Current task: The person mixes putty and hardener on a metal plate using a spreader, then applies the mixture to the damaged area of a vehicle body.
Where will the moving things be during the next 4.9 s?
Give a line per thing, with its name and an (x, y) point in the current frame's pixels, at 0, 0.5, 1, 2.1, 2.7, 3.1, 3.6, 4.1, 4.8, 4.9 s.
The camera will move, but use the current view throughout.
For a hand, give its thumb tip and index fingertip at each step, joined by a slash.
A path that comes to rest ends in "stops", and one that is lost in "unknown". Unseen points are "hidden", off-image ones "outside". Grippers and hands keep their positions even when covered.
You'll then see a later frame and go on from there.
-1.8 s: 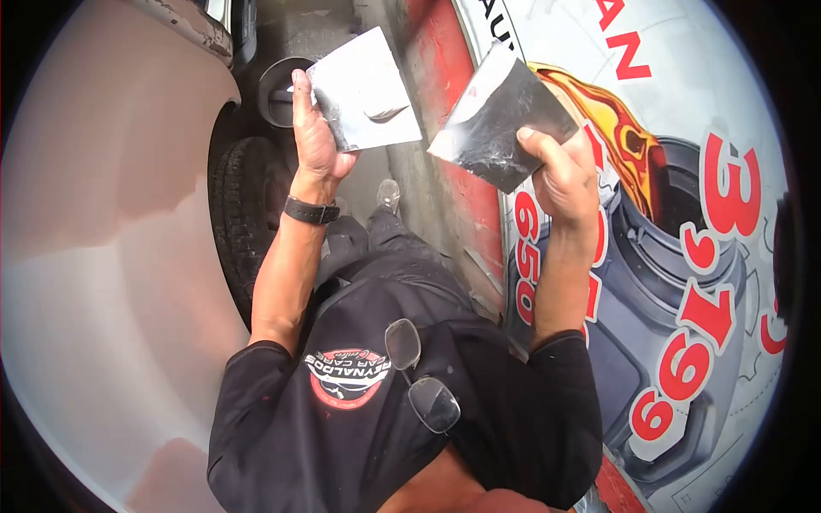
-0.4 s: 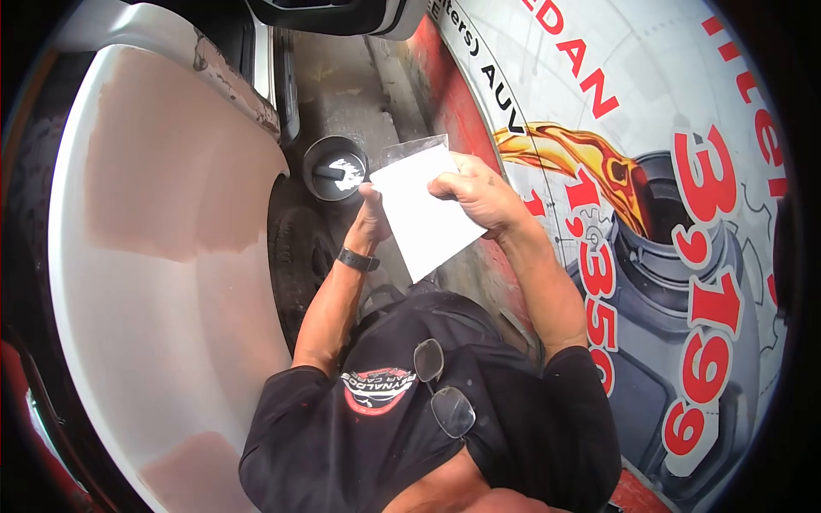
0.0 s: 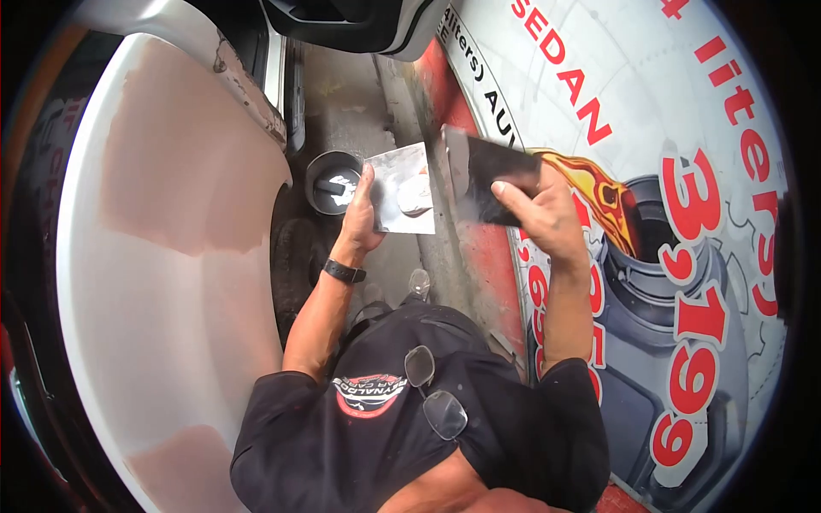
metal mixing plate with putty: (400, 190) (405, 179) (395, 177) (408, 162) (384, 150) (398, 160) (417, 194) (375, 158) (415, 191) (396, 178)
flat metal putty spreader: (489, 178) (445, 204) (476, 209) (504, 234) (488, 249) (502, 220) (453, 177) (447, 226) (461, 189) (467, 202)
left hand: (366, 164)/(404, 162) (384, 162)/(409, 179) (355, 151)/(395, 146) (375, 149)/(404, 144) (345, 145)/(374, 134) (361, 150)/(391, 145) (388, 159)/(415, 187) (332, 144)/(365, 142) (390, 178)/(413, 169) (369, 170)/(393, 159)
right hand: (496, 187)/(483, 156) (445, 223)/(424, 210) (472, 227)/(462, 207) (500, 200)/(474, 208) (494, 215)/(482, 226) (517, 197)/(501, 204) (464, 199)/(443, 181) (458, 244)/(437, 232) (476, 220)/(458, 196) (482, 220)/(467, 199)

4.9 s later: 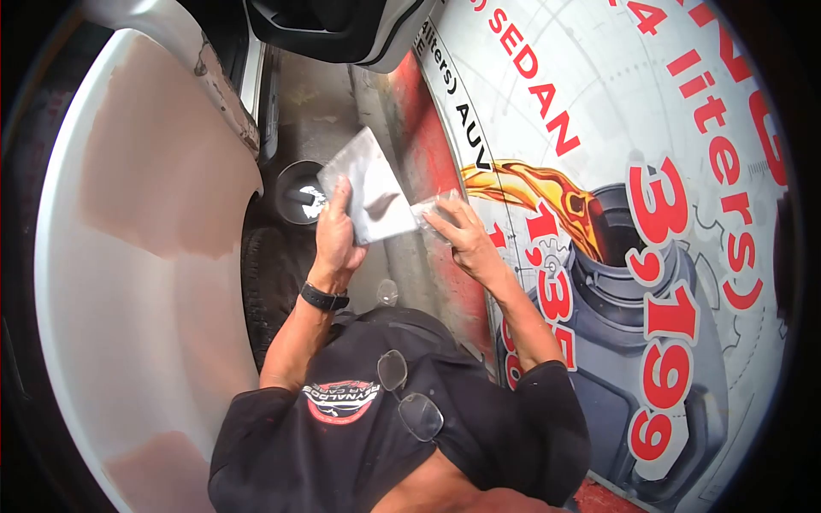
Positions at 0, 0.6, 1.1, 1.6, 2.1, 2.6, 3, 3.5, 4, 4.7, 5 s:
metal mixing plate with putty: (367, 187) (374, 183) (361, 177) (382, 173) (397, 197) (381, 194) (382, 199) (338, 180) (362, 184) (365, 191) (379, 196)
flat metal putty spreader: (436, 212) (452, 189) (413, 201) (457, 187) (454, 192) (423, 226) (449, 227) (433, 210) (431, 202) (414, 233) (441, 207)
left hand: (342, 178)/(365, 169) (349, 178)/(368, 174) (339, 170)/(353, 161) (352, 162)/(372, 151) (379, 177)/(400, 179) (363, 173)/(377, 209) (344, 175)/(375, 170) (308, 178)/(340, 165) (334, 179)/(356, 175) (337, 172)/(356, 201) (341, 174)/(371, 167)
right hand: (451, 229)/(436, 208) (463, 207)/(460, 183) (436, 228)/(422, 203) (469, 207)/(468, 190) (468, 205)/(455, 182) (419, 250)/(397, 236) (442, 259)/(439, 235) (440, 228)/(424, 208) (447, 215)/(439, 183) (418, 256)/(394, 241) (444, 237)/(435, 207)

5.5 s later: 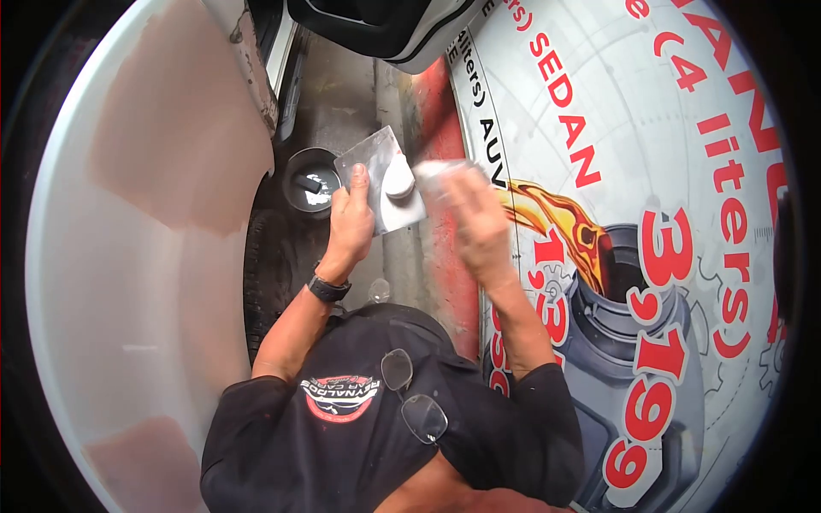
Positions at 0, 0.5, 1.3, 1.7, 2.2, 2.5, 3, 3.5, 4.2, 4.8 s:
metal mixing plate with putty: (381, 182) (387, 184) (374, 168) (381, 170) (384, 166) (412, 175) (352, 146) (356, 97) (324, 59) (325, 52)
flat metal putty spreader: (448, 183) (435, 188) (471, 175) (439, 192) (432, 168) (467, 156) (445, 185) (423, 97) (360, 37) (359, 14)
left hand: (354, 168)/(384, 179) (365, 166)/(390, 194) (343, 150)/(377, 169) (360, 150)/(381, 185) (355, 145)/(389, 149) (397, 148)/(403, 185) (321, 131)/(349, 124) (332, 88)/(357, 83) (304, 54)/(332, 69) (302, 49)/(320, 48)
right hand: (456, 215)/(445, 181) (444, 216)/(427, 186) (467, 214)/(445, 182) (431, 215)/(412, 187) (456, 201)/(430, 168) (476, 181)/(452, 156) (452, 207)/(438, 189) (430, 113)/(404, 93) (377, 55)/(352, 42) (374, 28)/(350, 18)

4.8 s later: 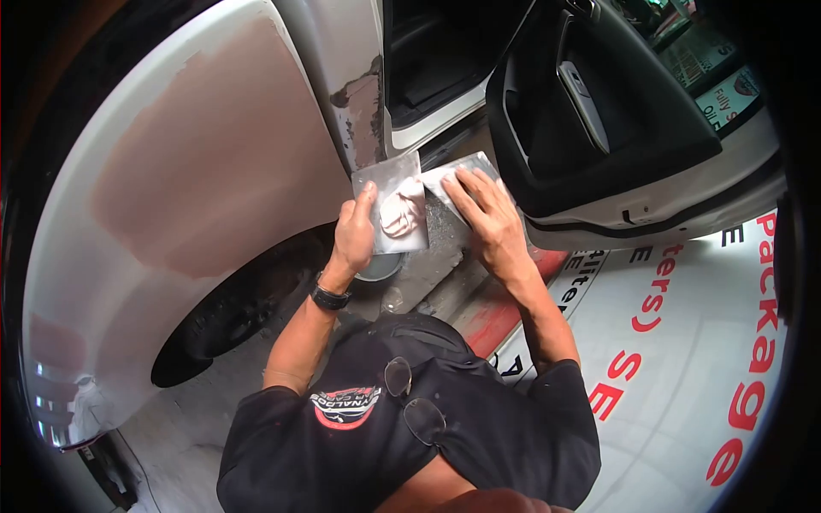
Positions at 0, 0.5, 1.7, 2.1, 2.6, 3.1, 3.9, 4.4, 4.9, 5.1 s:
metal mixing plate with putty: (391, 204) (364, 210) (317, 246) (339, 258) (350, 271) (328, 264) (322, 278) (329, 275) (325, 268) (339, 260)
flat metal putty spreader: (466, 187) (433, 240) (400, 313) (412, 239) (423, 268) (402, 293) (392, 248) (400, 251) (416, 257) (391, 264)
left hand: (367, 184)/(395, 192) (331, 197)/(362, 192) (284, 248)/(309, 223) (311, 257)/(330, 242) (332, 258)/(356, 254) (304, 256)/(325, 267) (290, 274)/(318, 258) (302, 271)/(338, 265) (299, 261)/(329, 248) (310, 256)/(342, 281)
right hand: (468, 218)/(446, 188) (432, 275)/(415, 260) (400, 273)/(380, 272) (428, 252)/(421, 225) (436, 278)/(411, 256) (407, 321)/(381, 315) (405, 283)/(379, 260) (390, 296)/(365, 272) (435, 272)/(396, 256) (423, 279)/(385, 262)

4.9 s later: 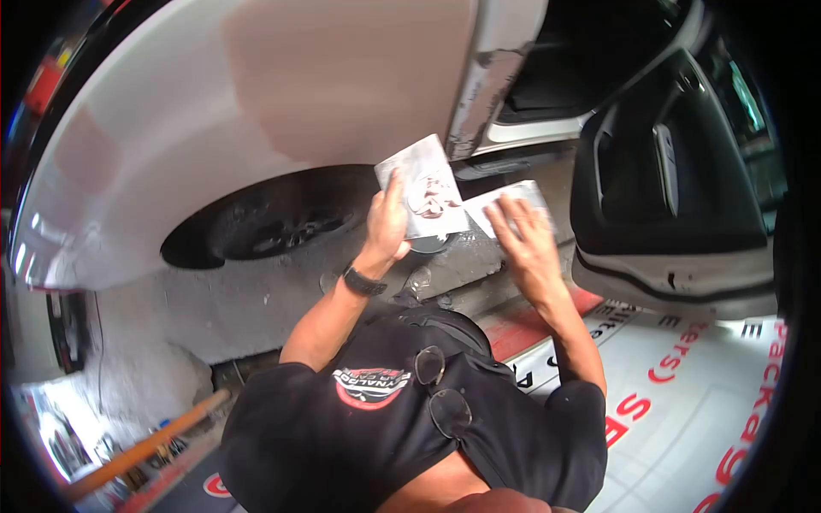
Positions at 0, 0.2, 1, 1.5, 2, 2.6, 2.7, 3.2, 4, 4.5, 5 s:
metal mixing plate with putty: (422, 187) (438, 186) (441, 188) (452, 190) (449, 189) (431, 184) (434, 187) (442, 193) (425, 166) (439, 198) (435, 172)
flat metal putty spreader: (508, 214) (487, 209) (484, 200) (486, 218) (506, 243) (502, 213) (528, 196) (506, 207) (484, 238) (482, 205) (491, 250)
left hand: (402, 168)/(433, 172) (413, 170)/(430, 208) (411, 163)/(446, 167) (442, 180)/(432, 218) (419, 166)/(455, 163) (411, 174)/(437, 188) (415, 175)/(435, 198) (424, 171)/(450, 196) (406, 148)/(429, 173) (418, 180)/(443, 177) (402, 159)/(435, 160)
right hand: (517, 237)/(494, 204) (509, 236)/(485, 203) (502, 225)/(482, 188) (481, 261)/(458, 231) (502, 258)/(502, 231) (497, 237)/(478, 205) (509, 232)/(491, 196) (519, 231)/(491, 202) (492, 267)/(467, 249) (488, 240)/(468, 211) (517, 221)/(499, 209)

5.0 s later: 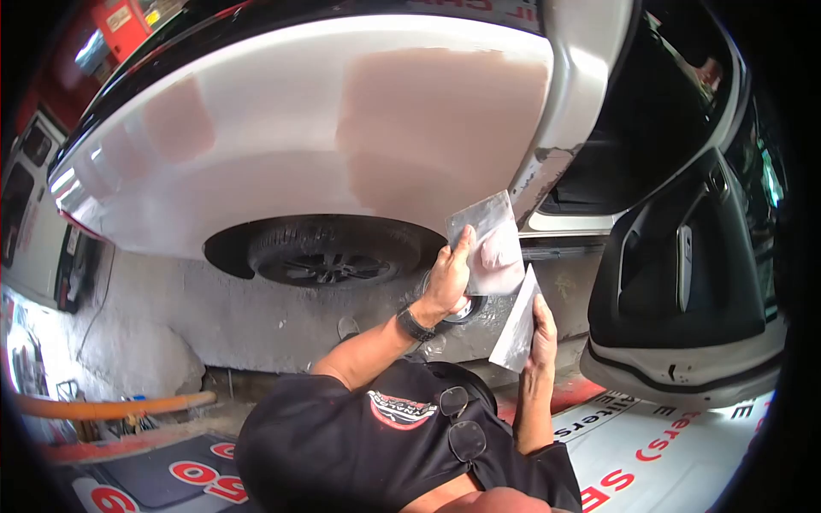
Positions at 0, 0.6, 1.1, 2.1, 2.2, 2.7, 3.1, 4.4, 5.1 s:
metal mixing plate with putty: (488, 245) (464, 267) (457, 306) (449, 273) (442, 288) (454, 296) (467, 280) (418, 300) (303, 255)
flat metal putty spreader: (517, 321) (506, 294) (522, 309) (485, 303) (494, 297) (513, 307) (494, 310) (449, 276) (344, 249)
left hand: (464, 228)/(489, 235) (448, 247)/(468, 252) (449, 283)/(465, 294) (438, 271)/(461, 275) (429, 270)/(447, 271) (444, 276)/(462, 286) (461, 262)/(454, 294) (410, 281)/(424, 289) (301, 223)/(321, 239)
right hand: (544, 298)/(530, 287) (519, 320)/(516, 293) (520, 330)/(524, 302) (479, 337)/(475, 309) (483, 327)/(480, 298) (522, 326)/(521, 299) (485, 344)/(470, 321) (479, 285)/(458, 275) (426, 303)/(425, 308)

